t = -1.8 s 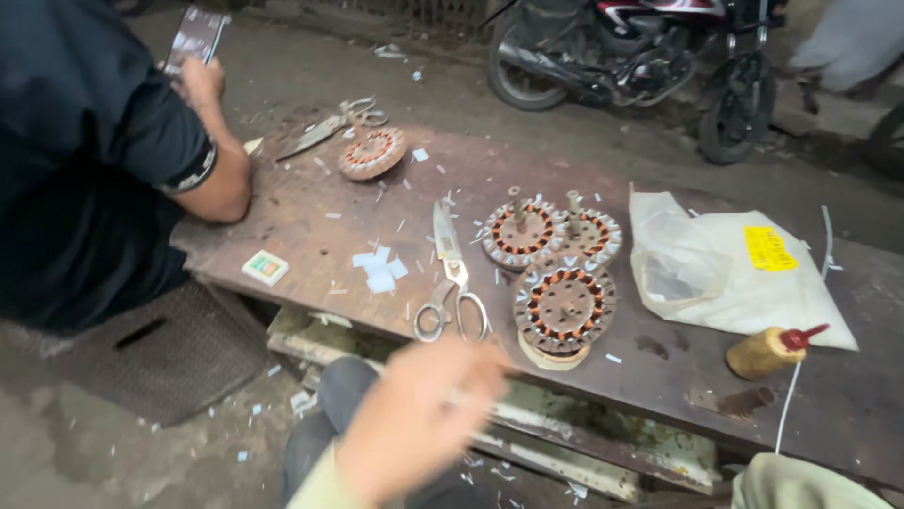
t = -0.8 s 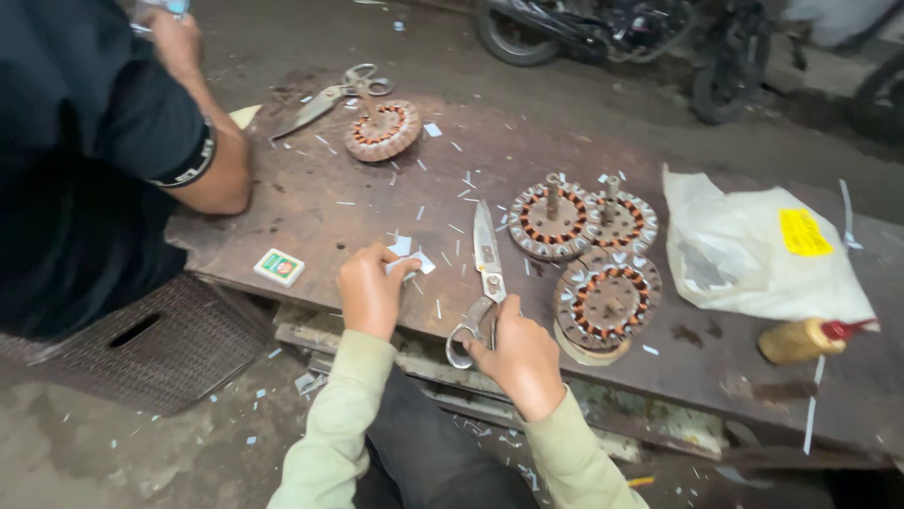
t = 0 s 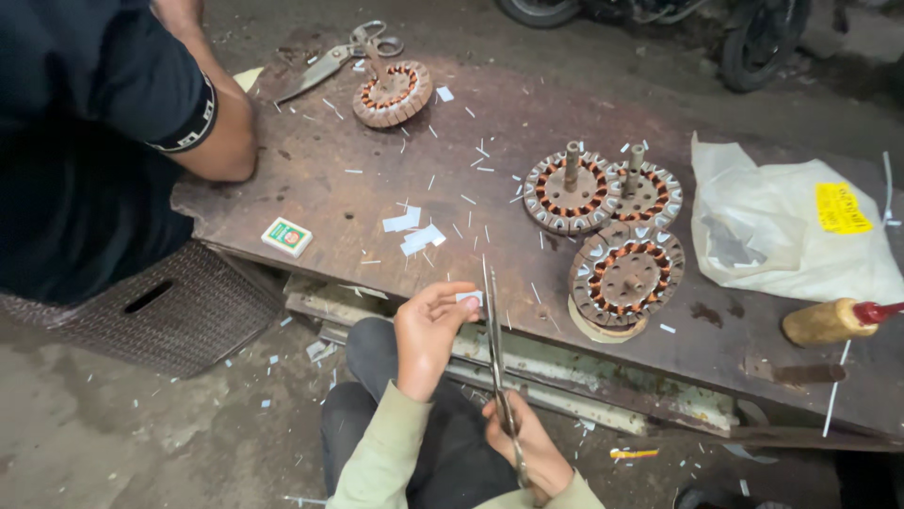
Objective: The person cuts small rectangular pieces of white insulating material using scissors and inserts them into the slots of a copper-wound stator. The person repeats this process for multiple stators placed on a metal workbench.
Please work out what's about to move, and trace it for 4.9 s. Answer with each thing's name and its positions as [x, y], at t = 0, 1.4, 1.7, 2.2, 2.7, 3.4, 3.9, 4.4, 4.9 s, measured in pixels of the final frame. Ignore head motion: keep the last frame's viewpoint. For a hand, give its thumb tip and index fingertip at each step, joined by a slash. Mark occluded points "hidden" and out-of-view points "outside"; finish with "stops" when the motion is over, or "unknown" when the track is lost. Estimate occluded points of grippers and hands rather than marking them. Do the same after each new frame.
large shiny steel scissors: [499, 376] [510, 388] [499, 418] [498, 412] [494, 419] [494, 419] [492, 411] stops
small white insulation piece: [470, 298] [476, 314] [448, 307] [456, 317] [421, 308] [436, 317] [373, 313] [377, 307] [436, 329]
left hand: [473, 303]/[471, 285] [486, 325]/[482, 306] [451, 317]/[450, 297] [454, 328]/[449, 301] [424, 318]/[413, 290] [444, 331]/[433, 305] [381, 319]/[376, 290] [386, 310]/[382, 290] [431, 333]/[425, 303]
right hand: [481, 429]/[488, 416] [492, 426]/[504, 428] [500, 477]/[498, 470] [507, 486]/[511, 476] [513, 480]/[502, 473] [528, 501]/[504, 475] stops

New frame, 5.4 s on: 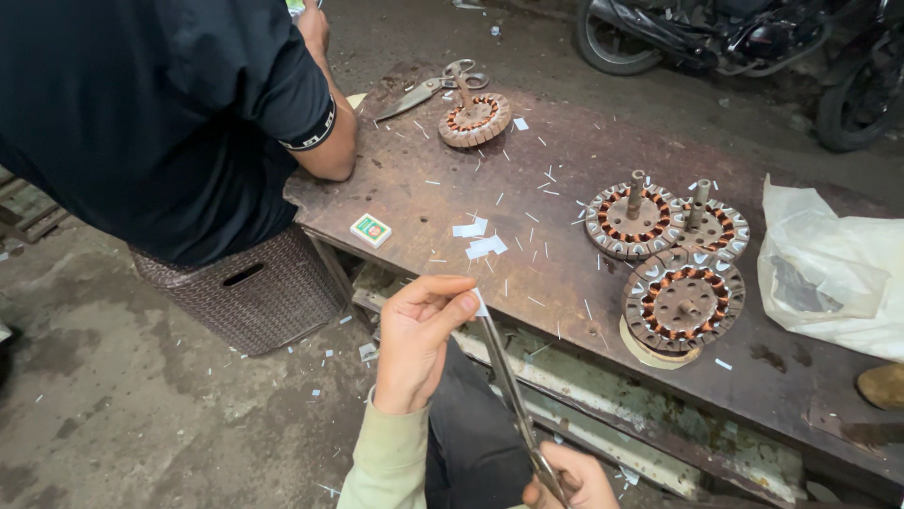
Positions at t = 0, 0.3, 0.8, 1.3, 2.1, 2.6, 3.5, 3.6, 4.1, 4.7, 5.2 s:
large shiny steel scissors: [520, 413] [547, 329] [543, 248] stops
copper-wound stator with shaft: [685, 300] [685, 300] [685, 300] [685, 300] [685, 300] [666, 282] [666, 293] [668, 293] [666, 299] [671, 320] [675, 329]
small white insulation piece: [479, 303] [443, 282] [534, 292] [592, 331] [654, 266] [659, 258] [659, 272] [662, 276] [669, 288] [674, 303] [681, 314]
left hand: [470, 300]/[469, 281] [445, 288]/[440, 269] [525, 302]/[526, 289] [586, 330]/[587, 328] [623, 274]/[617, 258] [641, 280]/[645, 252] [633, 289]/[641, 258] [639, 289]/[642, 258] [658, 296]/[645, 265] [664, 321]/[656, 287] [670, 328]/[659, 295]
right hand: [529, 474]/[533, 468] [541, 388]/[541, 389] [558, 305]/[561, 293] [606, 333]/[601, 319] [651, 276]/[663, 266] [664, 262]/[674, 248] [652, 277]/[675, 266] [659, 286]/[684, 264] [683, 304]/[687, 266] [680, 321]/[693, 297] [684, 337]/[702, 316]

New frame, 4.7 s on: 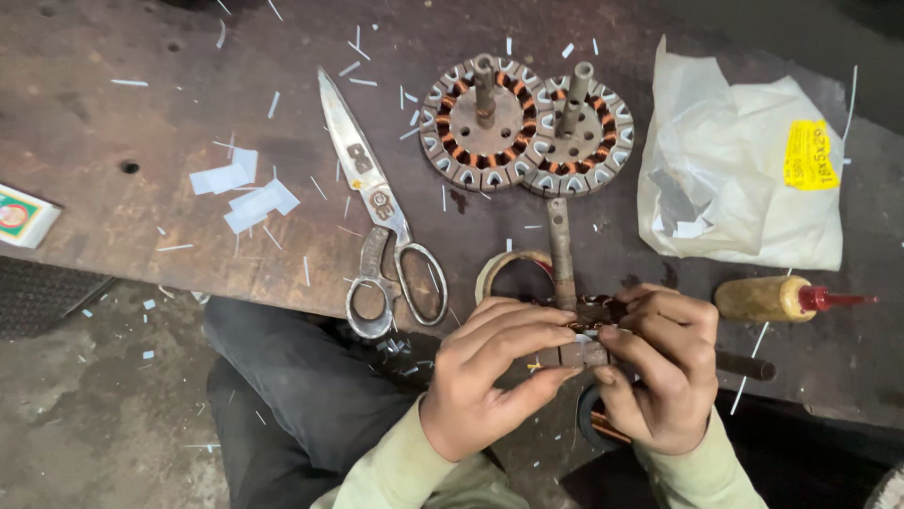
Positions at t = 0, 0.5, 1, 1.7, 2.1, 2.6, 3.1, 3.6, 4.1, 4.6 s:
large shiny steel scissors: [381, 206] [381, 206] [381, 206] [381, 206] [395, 222] [423, 287] [404, 365] [401, 371] [400, 368] [411, 376]
copper-wound stator with shaft: [572, 334] [577, 342] [570, 312] [583, 272] stops
small white insulation piece: [583, 339] [590, 349] [582, 300] hidden hidden hidden hidden hidden hidden hidden
small white insulation piece: hidden hidden hidden hidden [265, 203] [355, 295] [367, 320] [365, 316] [363, 318] [364, 349]
left hand: [568, 374]/[559, 330] [575, 380]/[563, 337] [564, 337]/[558, 291] [254, 213]/[245, 178] [252, 192]/[233, 200] [351, 295]/[351, 276] [369, 328]/[367, 304] [371, 325]/[368, 304] [369, 326]/[368, 305] [377, 364]/[373, 331]
right hand: [588, 354]/[610, 326] [591, 371]/[617, 341] [593, 322]/[615, 290] [507, 315]/[522, 293] [375, 316]/[394, 262] [413, 338]/[439, 333] [378, 419]/[403, 412] [363, 412]/[392, 400] [380, 409]/[382, 382] [377, 428]/[395, 417]

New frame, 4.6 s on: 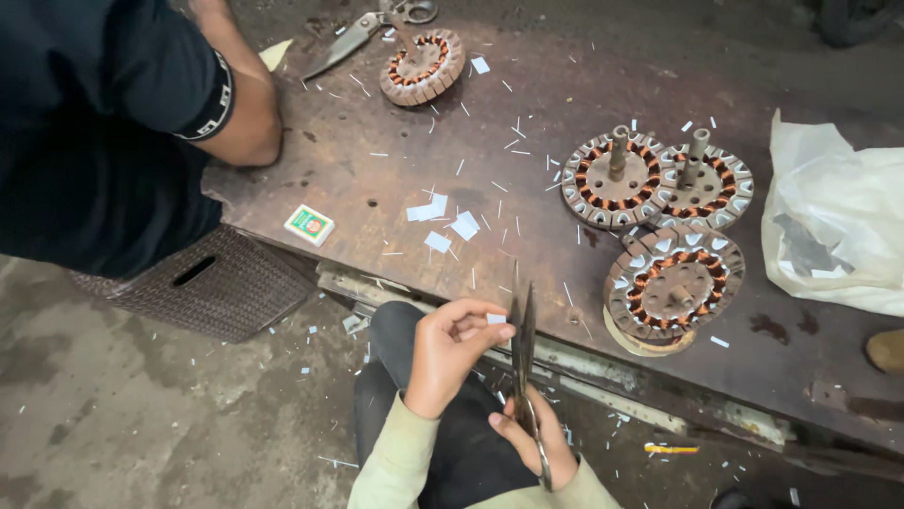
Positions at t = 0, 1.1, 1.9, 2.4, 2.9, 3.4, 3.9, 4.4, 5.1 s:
large shiny steel scissors: [523, 379] [519, 459] [532, 486] [530, 484] [528, 444] [524, 444] [525, 446] [512, 455] [520, 444]
small white insulation piece: [496, 320] [463, 425] outside outside [470, 493] [472, 477] [437, 463] [434, 453] [456, 493]
left hand: [505, 330]/[502, 309] [459, 430]/[453, 399] outside outside [462, 506]/[452, 477] [467, 487]/[456, 440] [464, 474]/[438, 442] [424, 460]/[415, 436] [447, 495]/[431, 456]
right hand: [493, 418]/[508, 413] outside outside outside [527, 486]/[523, 508] [522, 503]/outside outside outside outside

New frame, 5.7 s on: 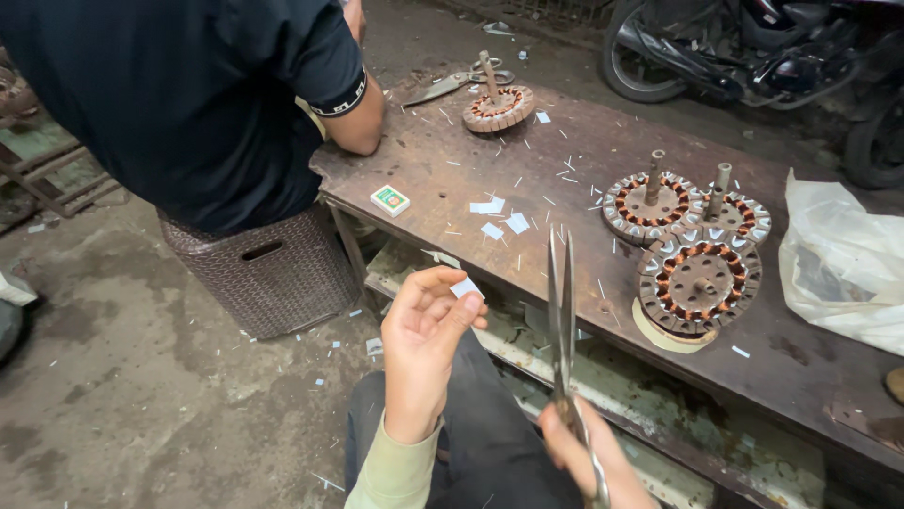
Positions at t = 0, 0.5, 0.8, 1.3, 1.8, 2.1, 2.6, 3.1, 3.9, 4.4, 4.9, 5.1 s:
large shiny steel scissors: [564, 370] [571, 239] [571, 227] stops
copper-wound stator with shaft: [699, 279] [699, 279] [699, 279] [699, 279] [699, 279] [699, 279] [709, 268] [704, 304] [718, 302] [719, 310] [731, 306] [720, 297]
small white insulation piece: [466, 290] [510, 277] [545, 283] [603, 292] [636, 302] [688, 274] [739, 248] [728, 311] hidden hidden hidden hidden
left hand: [475, 299]/[465, 275] [502, 287]/[499, 274] [533, 294]/[533, 281] [593, 296]/[594, 287] [639, 302]/[618, 298] [682, 270]/[680, 262] [747, 220]/[744, 222] [751, 275]/[732, 259] [755, 290]/[734, 277] [755, 294]/[727, 283] [758, 295]/[733, 278] [752, 282]/[731, 269]
right hand: [545, 422]/[544, 423] [552, 285]/[566, 269] [558, 300]/[560, 284] [611, 303]/[611, 290] [642, 307]/[641, 296] [690, 281]/[698, 264] [753, 255]/[755, 252] [733, 314]/[742, 301] [717, 306]/[715, 293] [715, 303]/[721, 292] [739, 309]/[757, 296] [736, 310]/[735, 294]

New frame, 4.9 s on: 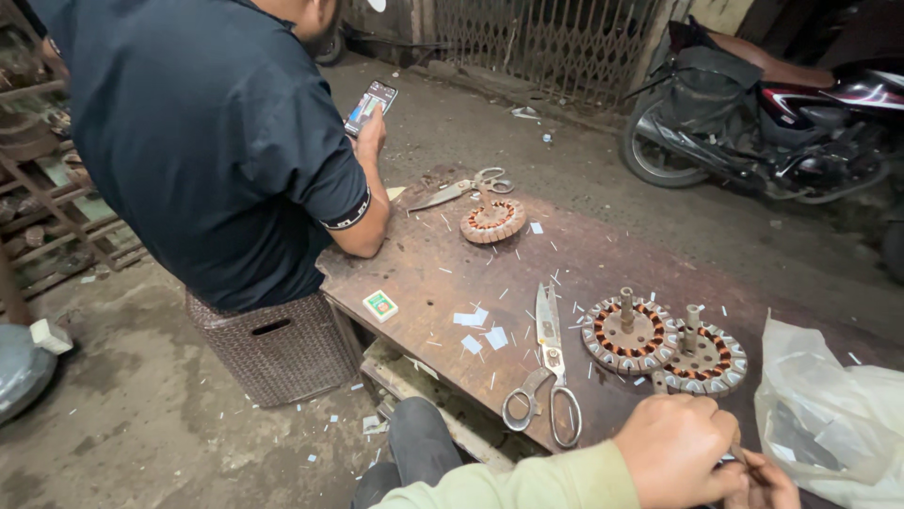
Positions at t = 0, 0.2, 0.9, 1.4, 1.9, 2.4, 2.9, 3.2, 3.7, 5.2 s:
large shiny steel scissors: [552, 359] [552, 359] [552, 359] [552, 359] [552, 359] [552, 359] [552, 359] [552, 359] [551, 390] [530, 487]
copper-wound stator with shaft: [727, 460] [713, 450] [702, 472] [706, 487] [682, 456] [666, 428] [661, 415] stops
small white insulation piece: hidden hidden [714, 469] [715, 481] [693, 455] hidden hidden hidden hidden hidden
small white insulation piece: hidden hidden hidden hidden hidden hidden hidden hidden [503, 344] [527, 422]
left hand: [736, 480]/[710, 451] [729, 464]/[708, 441] [690, 505]/[685, 454] outside/[689, 460] [683, 459]/[673, 423] [666, 408]/[660, 389] [664, 385]/[657, 373] [527, 333]/[527, 314] [501, 338]/[502, 335] [528, 427]/[531, 415]
right hand: [739, 460]/[760, 447] [732, 467]/[732, 445] [710, 467]/[739, 455] [717, 487]/[743, 470] [704, 459]/[724, 438] [685, 406]/[687, 387] [678, 385]/[680, 369] [627, 417]/[628, 416] [518, 436]/[559, 409] outside/[510, 508]

